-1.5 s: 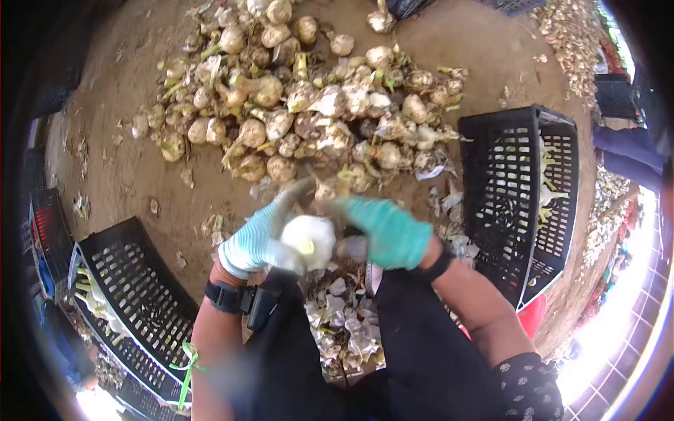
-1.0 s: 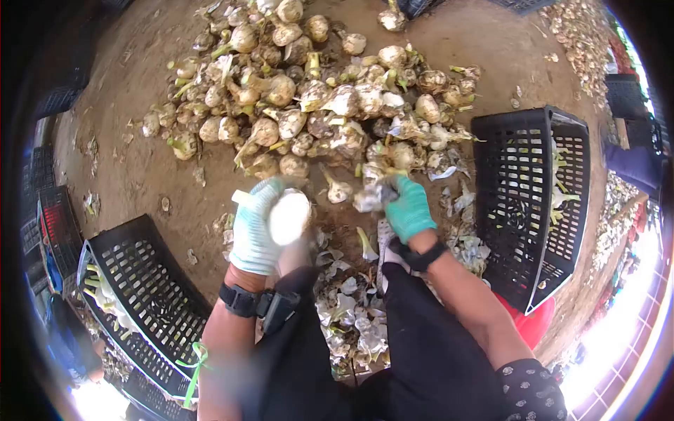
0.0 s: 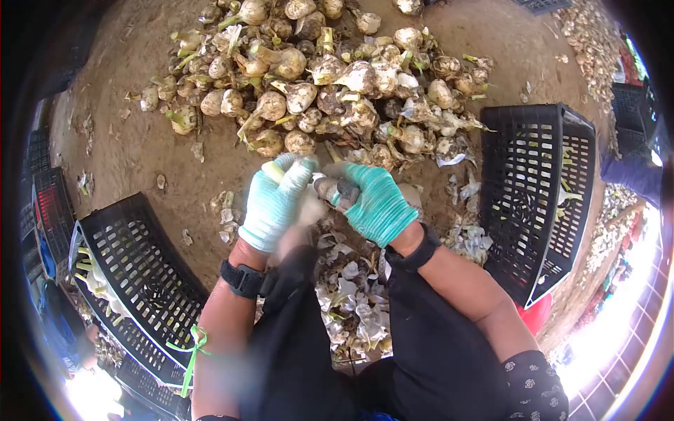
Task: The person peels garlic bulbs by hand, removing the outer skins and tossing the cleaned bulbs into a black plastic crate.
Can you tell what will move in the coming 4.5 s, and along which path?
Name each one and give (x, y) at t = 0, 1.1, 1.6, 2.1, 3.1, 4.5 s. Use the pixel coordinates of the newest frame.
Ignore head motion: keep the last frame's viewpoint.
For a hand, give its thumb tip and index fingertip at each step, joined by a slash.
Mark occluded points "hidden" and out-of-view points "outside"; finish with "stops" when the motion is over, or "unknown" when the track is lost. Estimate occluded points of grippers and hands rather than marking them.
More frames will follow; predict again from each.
garlic bulb: (309, 203) (257, 187) (69, 278) hidden hidden hidden
garlic bulb: (291, 63) (291, 63) (291, 63) (301, 66) (332, 186) (331, 165)
left hand: (307, 161)/(314, 164) (216, 155)/(252, 151) (195, 135)/(204, 119) (292, 78)/(279, 65) (346, 218)/(339, 152) (347, 184)/(303, 119)
right hand: (326, 190)/(328, 174) (329, 198)/(319, 163) (344, 190)/(326, 177) (356, 163)/(355, 119) (358, 166)/(366, 169) (372, 160)/(370, 156)

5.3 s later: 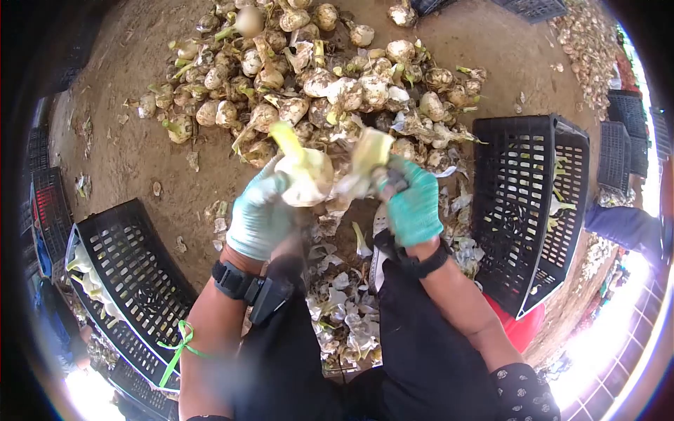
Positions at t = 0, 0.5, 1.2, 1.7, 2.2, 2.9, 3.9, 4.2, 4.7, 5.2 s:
garlic bulb: (305, 177) (308, 176) (308, 190) (315, 191) (303, 204) (290, 209) (299, 212) (311, 218) (322, 217) (284, 208)
left hand: (274, 172)/(305, 151) (319, 210)/(301, 147) (300, 213)/(297, 156) (309, 215)/(318, 169) (288, 185)/(305, 169) (273, 176)/(296, 173) (303, 188)/(305, 182) (315, 191)/(316, 184) (327, 191)/(326, 185) (243, 162)/(279, 177)
right hand: (379, 176)/(378, 166) (336, 188)/(345, 160) (344, 193)/(346, 174) (338, 209)/(339, 192) (338, 201)/(340, 184) (322, 195)/(323, 178) (320, 206)/(322, 204) (326, 203)/(338, 215) (337, 217)/(339, 210) (336, 203)/(325, 188)

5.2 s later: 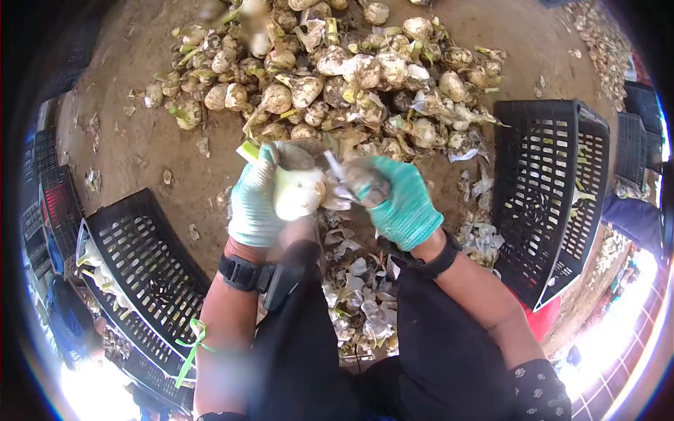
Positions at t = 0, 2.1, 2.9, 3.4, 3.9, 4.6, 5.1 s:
garlic bulb: (298, 193) (100, 294) hidden hidden hidden hidden hidden
garlic bulb: (305, 134) (305, 134) (336, 175) (368, 187) (361, 199) (350, 172) (343, 180)
left hand: (253, 144)/(292, 159) (93, 276)/(90, 272) (320, 188)/(325, 168) (383, 206)/(379, 147) (371, 221)/(365, 156) (357, 200)/(335, 131) (311, 145)/(359, 161)
right hand: (354, 186)/(343, 170) (328, 257)/(319, 248) (355, 186)/(357, 147) (378, 168)/(381, 173) (368, 183)/(376, 185) (375, 182)/(380, 163) (381, 199)/(382, 182)

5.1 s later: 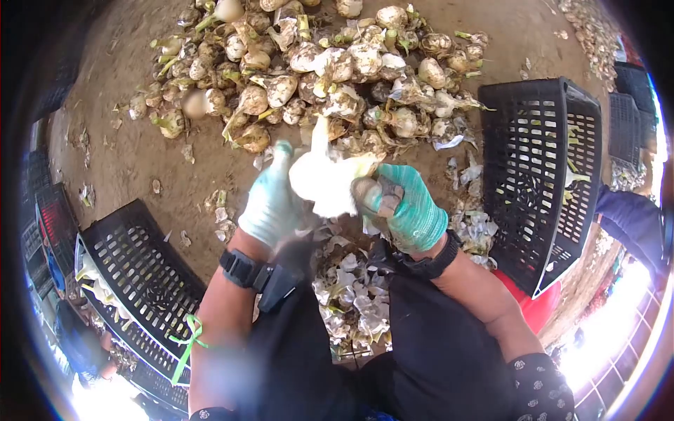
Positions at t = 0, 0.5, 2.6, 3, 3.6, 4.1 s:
garlic bulb: (313, 176) (306, 177) (410, 161) (616, 142) hidden hidden
garlic bulb: (254, 138) (254, 138) (254, 138) (244, 127) (335, 182) (330, 187)
left hand: (282, 143)/(332, 155) (304, 188)/(304, 146) (322, 181)/(326, 153) (265, 138)/(247, 125) (350, 206)/(327, 145) (328, 213)/(326, 157)
right hand: (355, 192)/(358, 174) (358, 201)/(352, 196) (354, 195)/(361, 142) (530, 145)/(508, 111) (349, 162)/(353, 151) (346, 175)/(349, 169)

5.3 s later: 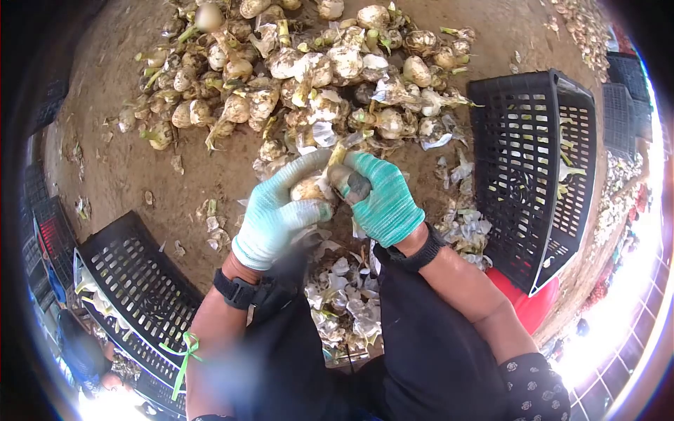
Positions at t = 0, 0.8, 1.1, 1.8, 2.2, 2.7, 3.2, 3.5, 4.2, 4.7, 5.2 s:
garlic bulb: (313, 195) (298, 180) (291, 172) (292, 177) (305, 181) (298, 188) (309, 194) (316, 190) (305, 183) (354, 172) hidden
left hand: (325, 207)/(326, 158) (272, 148)/(311, 146) (267, 159)/(301, 146) (291, 191)/(293, 149) (294, 188)/(303, 153) (272, 173)/(291, 154) (297, 169)/(314, 167) (309, 169)/(311, 161) (278, 182)/(279, 172) (293, 185)/(301, 156) (282, 156)/(263, 140)
right hand: (337, 179)/(339, 169) (336, 182)/(337, 177) (339, 185)/(334, 180) (343, 199)/(361, 191) (346, 171)/(338, 158) (361, 153)/(368, 150) (336, 185)/(333, 165) (342, 200)/(341, 176) (337, 186)/(338, 172) (358, 187)/(368, 137) (452, 152)/(437, 128)

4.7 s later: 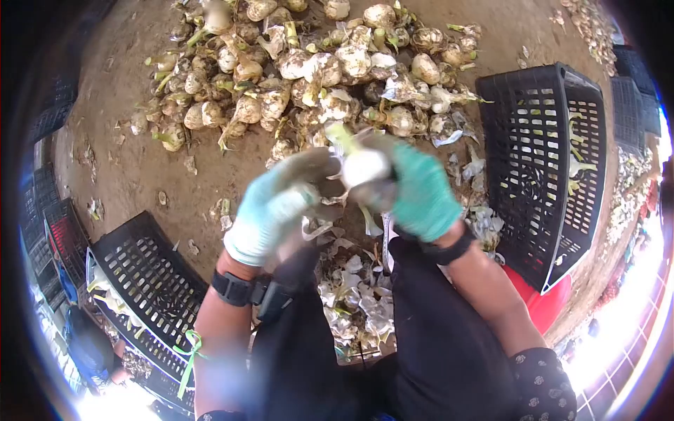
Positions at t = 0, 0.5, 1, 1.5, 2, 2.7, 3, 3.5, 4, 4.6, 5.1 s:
garlic bulb: (284, 151) (291, 151) (337, 197) (328, 196) (332, 202) (343, 171) (323, 177) (315, 183) (325, 180) (326, 190) (331, 192)
left hand: (304, 181)/(312, 154) (294, 155)/(275, 140) (346, 211)/(334, 161) (337, 220)/(334, 167) (314, 191)/(338, 154) (321, 191)/(322, 154) (332, 192)/(322, 150) (318, 205)/(321, 153) (341, 200)/(321, 154) (337, 208)/(332, 170) (330, 211)/(333, 166)
right hand: (368, 184)/(377, 134) (461, 148)/(445, 124) (346, 178)/(360, 180) (339, 179)/(353, 177) (359, 180)/(356, 168) (364, 174)/(363, 162) (361, 176)/(360, 161) (357, 175)/(349, 154) (338, 174)/(349, 161) (350, 178)/(350, 168) (347, 186)/(345, 168)

